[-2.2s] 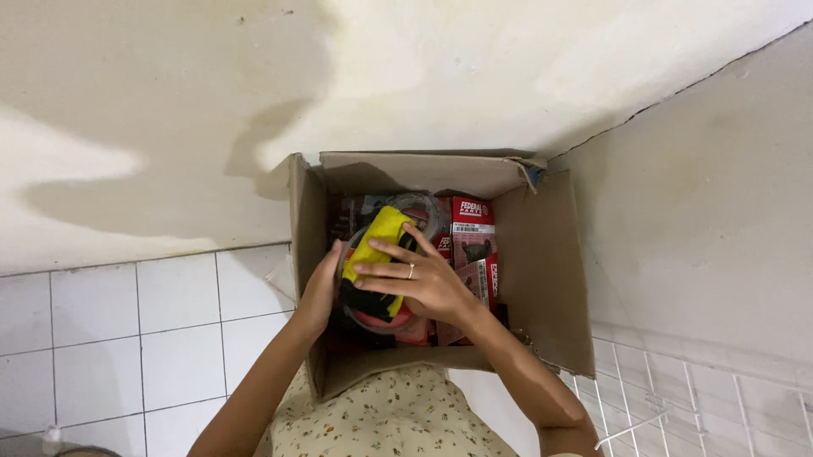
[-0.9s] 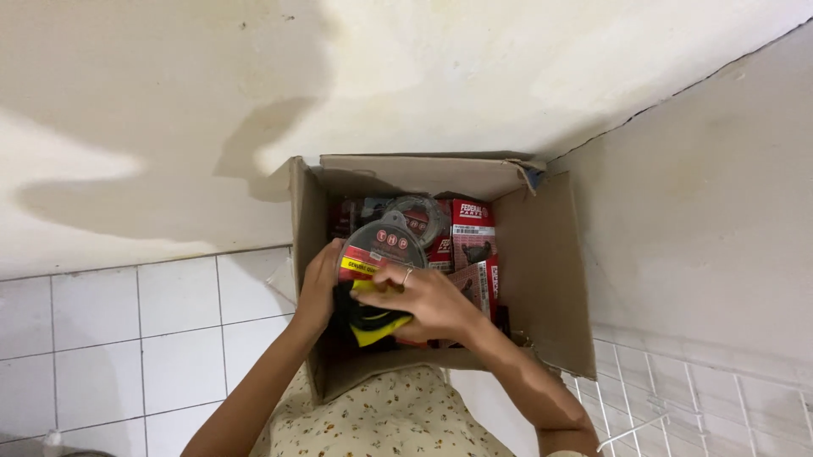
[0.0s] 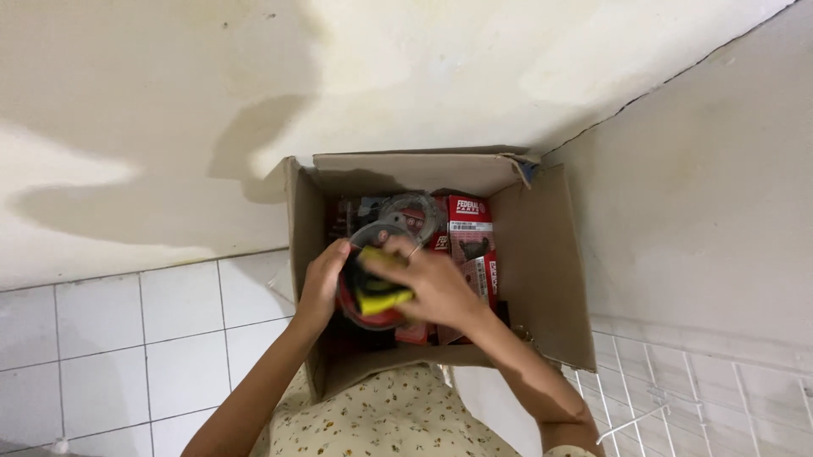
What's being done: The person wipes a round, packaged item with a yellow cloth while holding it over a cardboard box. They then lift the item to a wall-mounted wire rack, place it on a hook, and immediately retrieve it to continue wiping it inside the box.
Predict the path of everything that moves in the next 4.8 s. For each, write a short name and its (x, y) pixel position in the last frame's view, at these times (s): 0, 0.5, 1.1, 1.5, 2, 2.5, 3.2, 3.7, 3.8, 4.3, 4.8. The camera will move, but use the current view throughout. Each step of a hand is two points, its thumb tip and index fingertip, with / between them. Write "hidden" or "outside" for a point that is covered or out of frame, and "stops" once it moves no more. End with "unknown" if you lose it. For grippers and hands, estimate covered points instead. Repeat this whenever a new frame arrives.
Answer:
round red and gray plastic package: (379, 275) (370, 267) (370, 266) (373, 262) (378, 277) (381, 269) (381, 272) (386, 263) (387, 261) (376, 265) (378, 264)
yellow and black cloth: (377, 282) (385, 321) (412, 260) (418, 264) (405, 262) (384, 298) (383, 278) (394, 259) (392, 259) (373, 261) (374, 266)
left hand: (348, 244)/(363, 256) (334, 244)/(348, 258) (342, 248)/(353, 249) (336, 248)/(353, 248) (345, 252)/(364, 255) (340, 245)/(369, 251) (344, 249)/(366, 250) (362, 264)/(363, 250) (360, 263)/(365, 252) (351, 257)/(350, 248) (343, 255)/(353, 251)
right hand: (390, 292)/(366, 265) (388, 315)/(367, 296) (424, 267)/(406, 248) (412, 267)/(412, 251) (401, 265)/(406, 248) (383, 291)/(389, 272) (383, 267)/(394, 270) (386, 248)/(418, 227) (390, 247)/(396, 224) (366, 300)/(361, 237) (365, 295)/(351, 247)

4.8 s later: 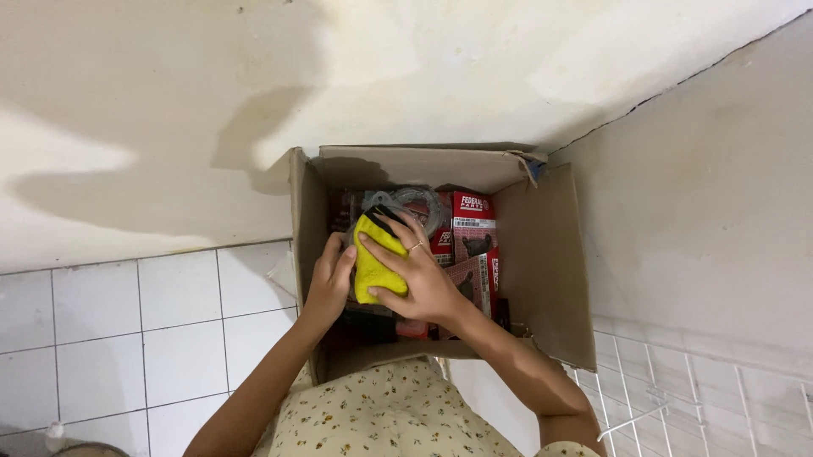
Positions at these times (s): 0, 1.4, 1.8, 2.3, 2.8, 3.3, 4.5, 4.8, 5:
round red and gray plastic package: (382, 256) (368, 243) (370, 243) (380, 257) (374, 250) (384, 262) (368, 245) (385, 258) (384, 255)
yellow and black cloth: (380, 258) (409, 243) (416, 251) (407, 226) (412, 261) (374, 293) (390, 281) (371, 276) (386, 281)
left hand: (348, 246)/(357, 242) (342, 247)/(342, 235) (342, 247)/(345, 237) (363, 256)/(360, 239) (336, 242)/(350, 233) (345, 244)/(363, 242) (328, 237)/(343, 235) (338, 240)/(361, 246) (338, 239)/(358, 243)
right hand: (370, 287)/(358, 238) (411, 250)/(403, 228) (417, 262)/(408, 240) (402, 245)/(393, 229) (425, 282)/(419, 274) (395, 313)/(367, 299) (401, 299)/(373, 272) (382, 298)/(359, 282) (392, 303)/(373, 291)

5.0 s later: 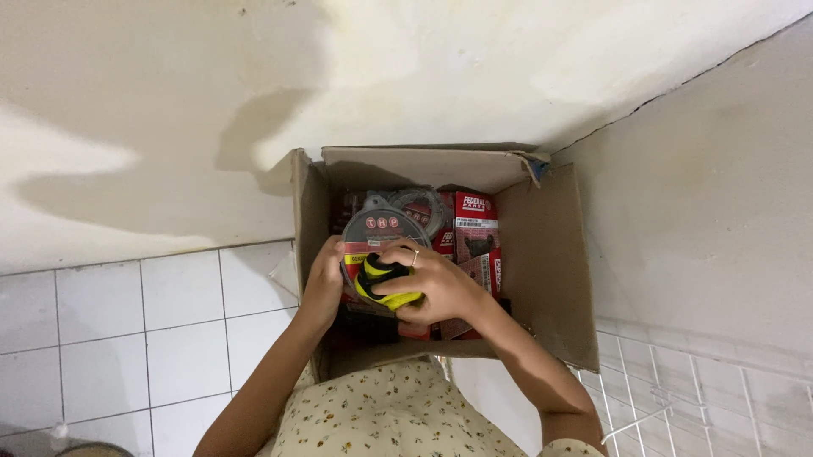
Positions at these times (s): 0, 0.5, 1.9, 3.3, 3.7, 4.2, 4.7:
round red and gray plastic package: (384, 256) (381, 260) (400, 274) (372, 242) (384, 248) (389, 254) (380, 251)
yellow and black cloth: (386, 282) (385, 248) (415, 239) (421, 257) (385, 278) (392, 266) (410, 237)
left hand: (337, 241)/(358, 245) (346, 248)/(361, 251) (364, 269)/(372, 251) (360, 255)/(346, 231) (354, 251)/(359, 237) (349, 244)/(363, 235) (339, 243)/(351, 233)
right hand: (393, 304)/(373, 293) (386, 271)/(374, 236) (397, 253)/(401, 238) (405, 252)/(407, 241) (385, 287)/(384, 277) (389, 278)/(389, 266) (401, 263)/(450, 190)

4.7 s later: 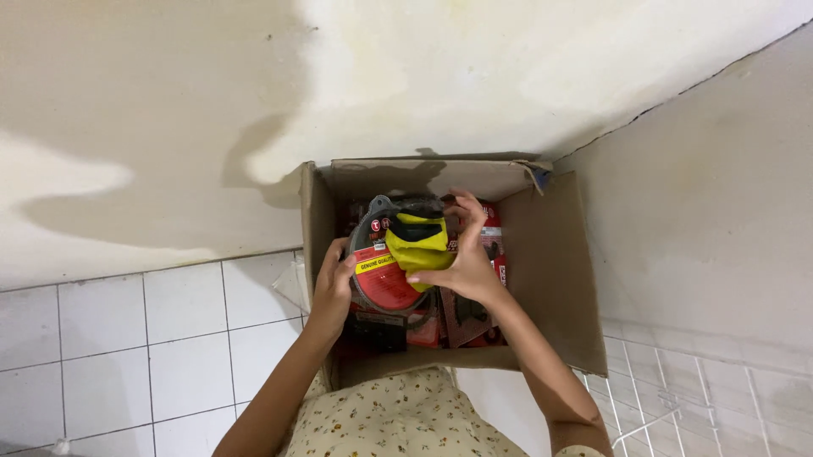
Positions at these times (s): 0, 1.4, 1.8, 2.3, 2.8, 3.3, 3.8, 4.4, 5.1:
round red and gray plastic package: (387, 260) (392, 262) (393, 262) (376, 253) (368, 249) (368, 251) (368, 251) (377, 256) (364, 249)
yellow and black cloth: (418, 246) (458, 236) (471, 231) (409, 269) (403, 257) (402, 259) (401, 256) (413, 267) (399, 258)
left hand: (348, 252)/(360, 243) (352, 253)/(365, 248) (353, 253)/(366, 249) (333, 249)/(354, 248) (327, 247)/(342, 248) (331, 249)/(345, 246) (327, 250)/(342, 246) (340, 253)/(352, 249) (330, 252)/(334, 247)
right hand: (409, 272)/(456, 200) (448, 239)/(457, 212) (448, 235)/(462, 214) (393, 310)/(408, 284) (401, 301)/(401, 287) (401, 278)/(399, 268) (389, 284)/(394, 262) (404, 294)/(417, 238) (380, 281)/(401, 226)

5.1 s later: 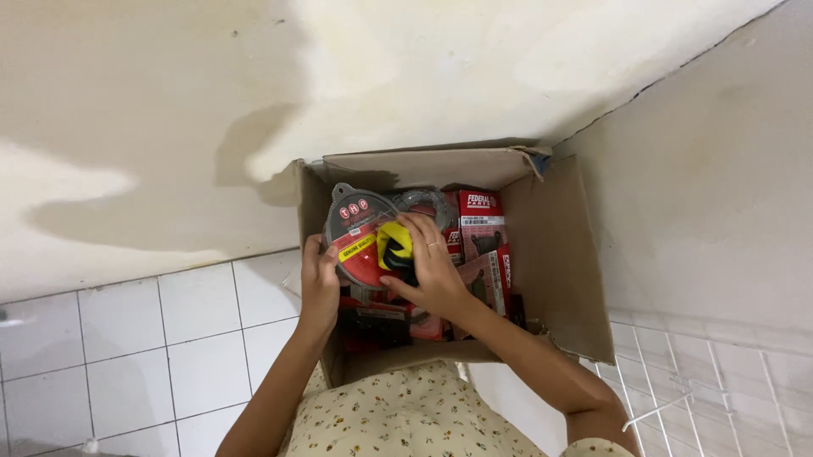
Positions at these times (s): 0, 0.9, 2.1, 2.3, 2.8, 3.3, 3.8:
round red and gray plastic package: (363, 241) (395, 270) (394, 278) (391, 271) (383, 264) (397, 256) (401, 258)
yellow and black cloth: (398, 250) (399, 246) (418, 237) (430, 229) (428, 259) (438, 242) (443, 248)
left hand: (329, 245)/(334, 241) (362, 253)/(370, 247) (363, 260)/(372, 249) (356, 257)/(365, 247) (349, 248)/(358, 248) (366, 258)/(366, 239) (384, 267)/(377, 224)
right hand: (380, 273)/(399, 218) (401, 262)/(403, 221) (415, 247)/(421, 214) (425, 231)/(438, 204) (423, 271)/(427, 238) (440, 248)/(441, 216) (441, 233)/(453, 229)

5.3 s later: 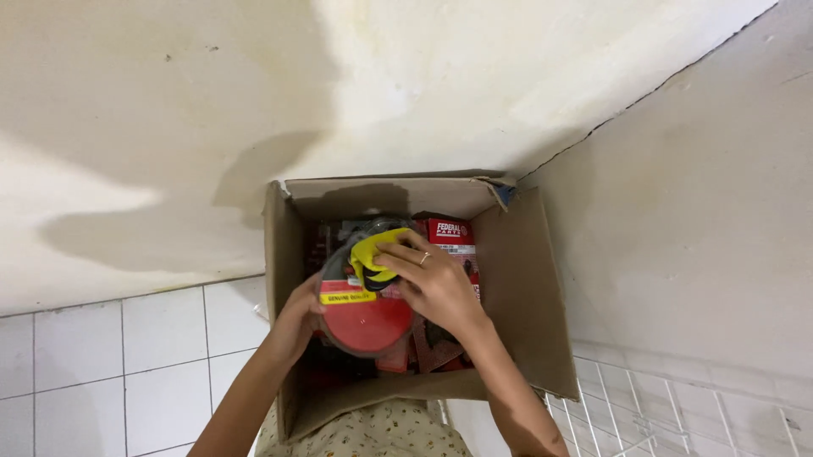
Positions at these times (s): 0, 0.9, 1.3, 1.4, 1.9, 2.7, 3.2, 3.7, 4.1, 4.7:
round red and gray plastic package: (365, 298) (358, 302) (360, 300) (363, 307) (361, 297) (359, 292) (357, 296) (353, 292) (363, 300) (346, 281)
yellow and black cloth: (379, 258) (362, 273) (350, 301) (362, 278) (346, 308) (376, 252) (376, 288) (388, 269) (385, 265) (373, 293)
left hand: (326, 306)/(343, 278) (331, 283)/(336, 266) (321, 273)/(338, 262) (324, 279)/(343, 267) (317, 278)/(338, 270) (314, 277)/(339, 272) (313, 277)/(338, 273) (310, 270)/(334, 266) (327, 276)/(346, 269) (305, 272)/(324, 260)
right hand: (402, 278)/(372, 268) (385, 291)/(354, 271) (370, 321)/(346, 311) (378, 307)/(352, 294) (369, 322)/(340, 321) (385, 268)/(379, 231) (376, 299)/(365, 264) (385, 288)/(379, 247) (379, 284)/(374, 241) (376, 305)/(368, 274)

